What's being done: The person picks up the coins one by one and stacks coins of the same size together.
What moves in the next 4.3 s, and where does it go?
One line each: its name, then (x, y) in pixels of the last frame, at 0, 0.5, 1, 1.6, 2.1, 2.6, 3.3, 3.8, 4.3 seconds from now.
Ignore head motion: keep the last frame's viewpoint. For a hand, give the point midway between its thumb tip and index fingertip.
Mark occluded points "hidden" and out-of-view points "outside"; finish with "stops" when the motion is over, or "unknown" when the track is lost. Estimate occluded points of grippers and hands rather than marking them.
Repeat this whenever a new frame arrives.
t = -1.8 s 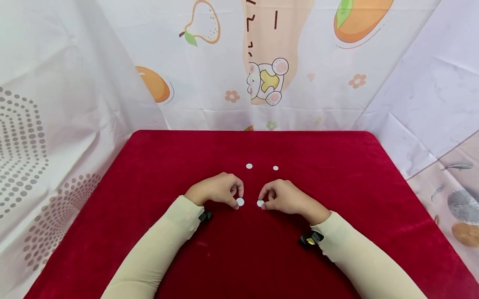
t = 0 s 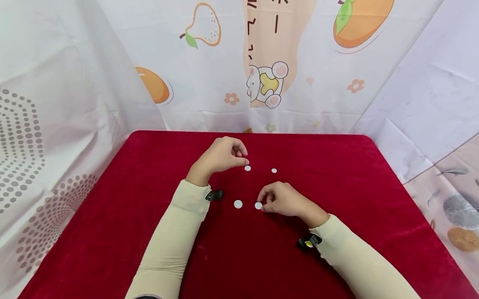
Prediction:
left hand: (244, 160) (243, 157) (245, 164) (249, 171) (247, 172) (247, 172) (246, 173) stops

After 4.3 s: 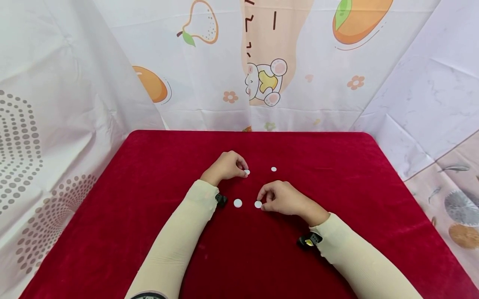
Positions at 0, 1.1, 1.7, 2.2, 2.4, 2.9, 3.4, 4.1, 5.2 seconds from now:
medium silver coin: (247, 172) (246, 171) (246, 171) (243, 170) (244, 172) (247, 177) (252, 184) (254, 194) (257, 202)
left hand: (246, 174) (244, 172) (244, 173) (241, 173) (243, 174) (245, 180) (249, 187) (252, 197) (254, 206)

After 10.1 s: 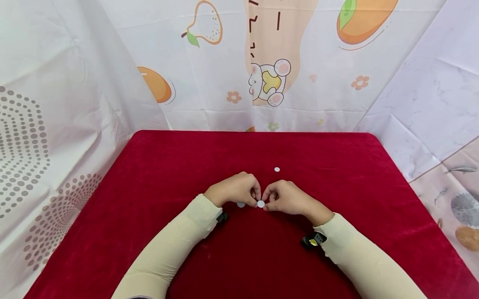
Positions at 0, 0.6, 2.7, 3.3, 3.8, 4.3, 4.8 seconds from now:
right hand: (263, 208) (265, 205) (282, 187) (286, 189) stops

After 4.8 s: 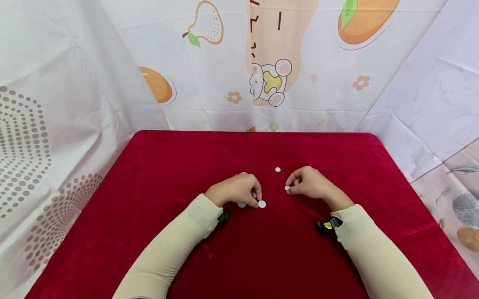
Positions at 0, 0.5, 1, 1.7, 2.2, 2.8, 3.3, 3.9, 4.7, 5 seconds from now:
small silver coin: (287, 188) (287, 189) (287, 192) (287, 200) (287, 201) (286, 205) stops
right hand: (287, 191) (287, 192) (287, 195) (287, 203) (288, 203) (286, 208) stops

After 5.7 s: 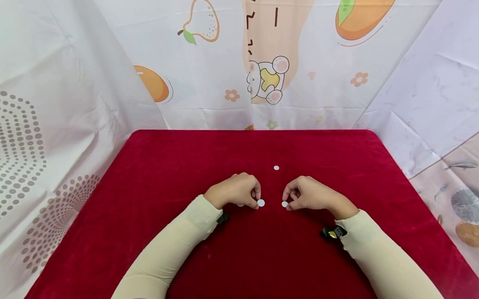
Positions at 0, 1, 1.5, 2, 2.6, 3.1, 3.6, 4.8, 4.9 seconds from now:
large silver coin: (240, 204) (240, 204) (240, 204) (240, 204) (244, 199) (248, 197) stops
left hand: (255, 207) (253, 197) (262, 186) (270, 175) (274, 172) stops

